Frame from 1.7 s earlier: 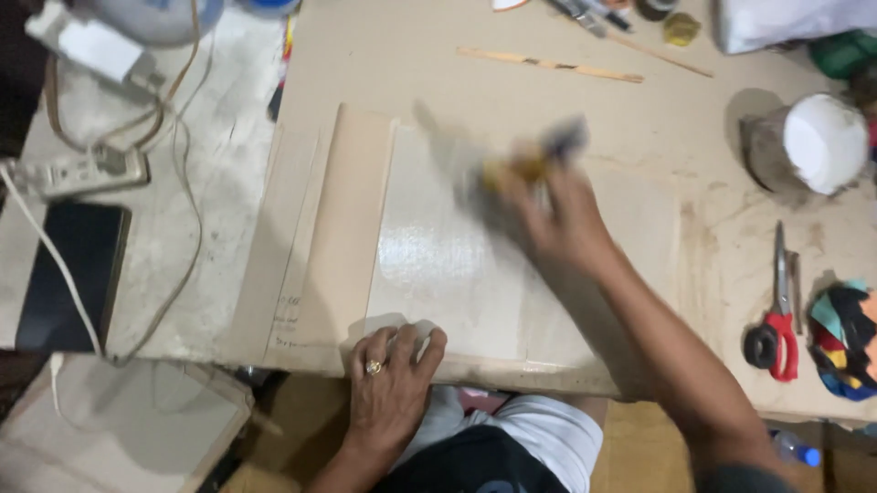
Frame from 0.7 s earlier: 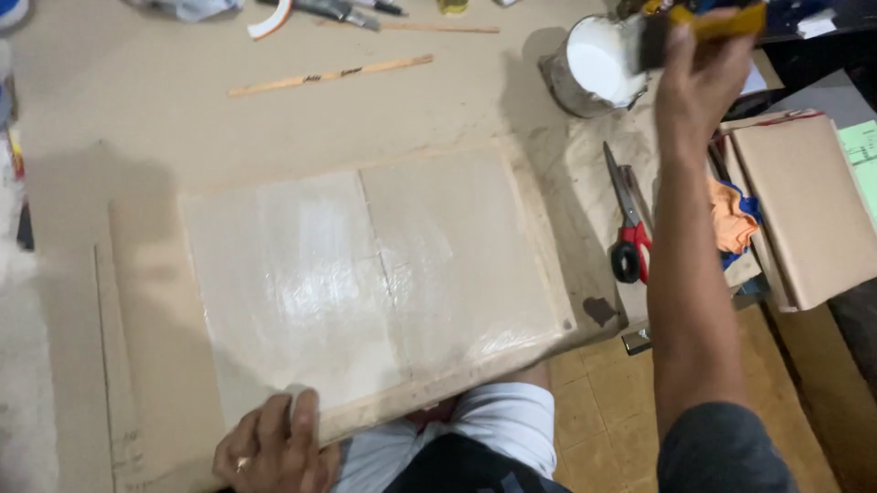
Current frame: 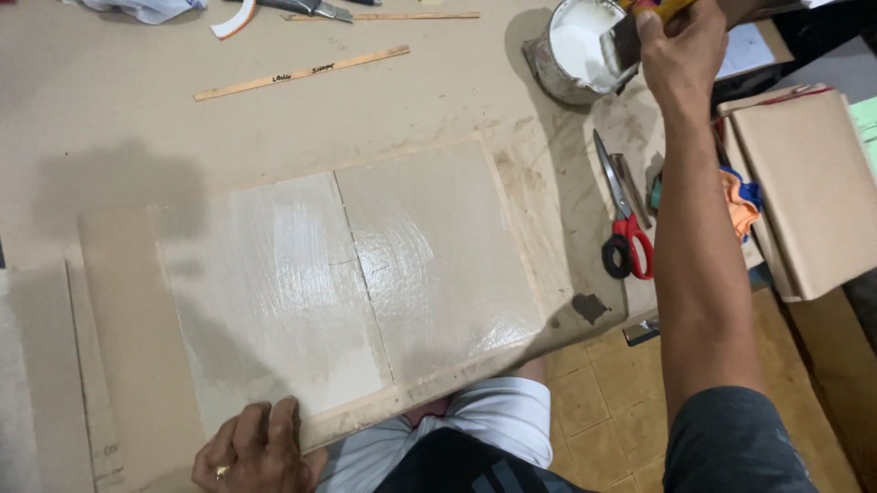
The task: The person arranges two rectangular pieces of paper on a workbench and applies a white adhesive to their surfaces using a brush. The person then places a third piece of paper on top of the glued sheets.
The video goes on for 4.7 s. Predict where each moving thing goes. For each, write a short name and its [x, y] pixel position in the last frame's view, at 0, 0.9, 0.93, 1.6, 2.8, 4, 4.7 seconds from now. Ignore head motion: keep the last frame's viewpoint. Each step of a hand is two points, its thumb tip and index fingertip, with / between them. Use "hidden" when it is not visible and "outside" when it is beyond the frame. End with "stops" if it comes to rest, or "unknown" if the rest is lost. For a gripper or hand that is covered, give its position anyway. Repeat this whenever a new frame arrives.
paintbrush with yellow and blue handle: [658, 14] [317, 214] [314, 191] [276, 150] [403, 425] [342, 259] [300, 413]
left hand: [330, 442]/[282, 404] [272, 428]/[291, 402] [271, 432]/[290, 401] [279, 426]/[292, 398] [268, 317]/[270, 291] [244, 247]/[262, 248] [257, 230]/[279, 231]
right hand: [647, 12]/[663, 24] [320, 230]/[324, 227] [316, 209]/[317, 200] [281, 173]/[277, 155] [394, 423]/[374, 417] [352, 279]/[337, 267] [303, 402]/[296, 397]

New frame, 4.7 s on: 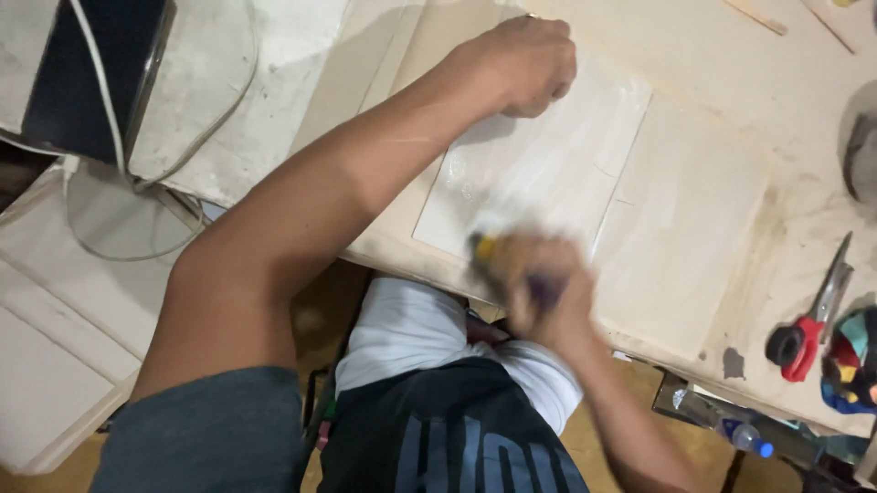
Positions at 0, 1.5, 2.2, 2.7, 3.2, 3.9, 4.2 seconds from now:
paintbrush with yellow and blue handle: [510, 260] [531, 120] [453, 235] [573, 140] [629, 149] [548, 290] [706, 43]
left hand: [536, 82]/[545, 97] [538, 67]/[545, 90] [540, 87]/[544, 75] [532, 62]/[538, 93] [530, 79]/[529, 92] [529, 51]/[551, 101] [537, 63]/[552, 96]
right hand: [527, 255]/[511, 245] [515, 152]/[517, 131] [444, 243]/[442, 228] [544, 166]/[541, 154] [606, 167]/[605, 149] [523, 294]/[523, 281] [674, 61]/[685, 48]

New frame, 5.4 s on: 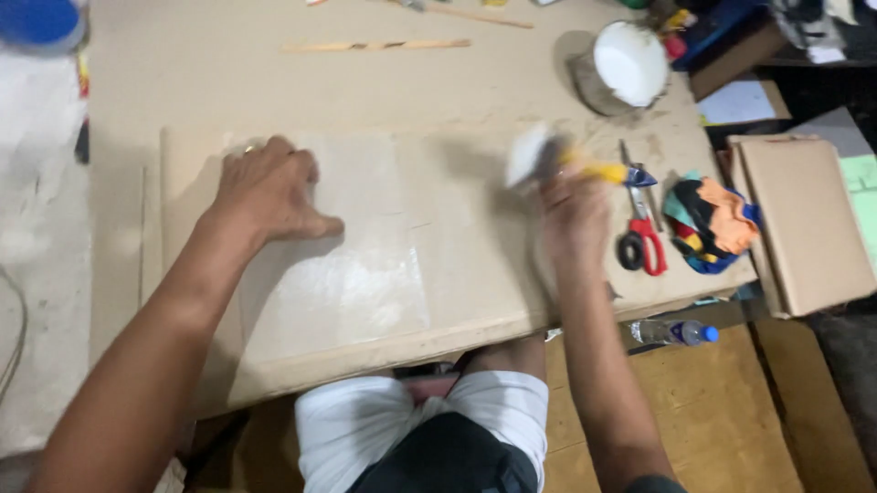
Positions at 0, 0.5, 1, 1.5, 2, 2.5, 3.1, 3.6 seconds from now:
paintbrush with yellow and blue handle: [578, 164] [655, 140] stops
rectangular cream paperboard sheet: [473, 222] [473, 222] [473, 222] [488, 206] [571, 200] [487, 215] [479, 215] [480, 212]
left hand: [341, 227]/[308, 181] [344, 235]/[332, 181] [405, 280]/[405, 218] [409, 282]/[402, 217] [405, 283]/[395, 212] [404, 282]/[406, 209] [403, 284]/[399, 223] [405, 282]/[398, 220]
right hand: [563, 179]/[564, 186] [625, 145]/[618, 140] [561, 205]/[556, 197] [555, 177]/[560, 175] [660, 214]/[676, 190] [563, 214]/[560, 201] [551, 213]/[548, 201] [552, 214]/[549, 201]

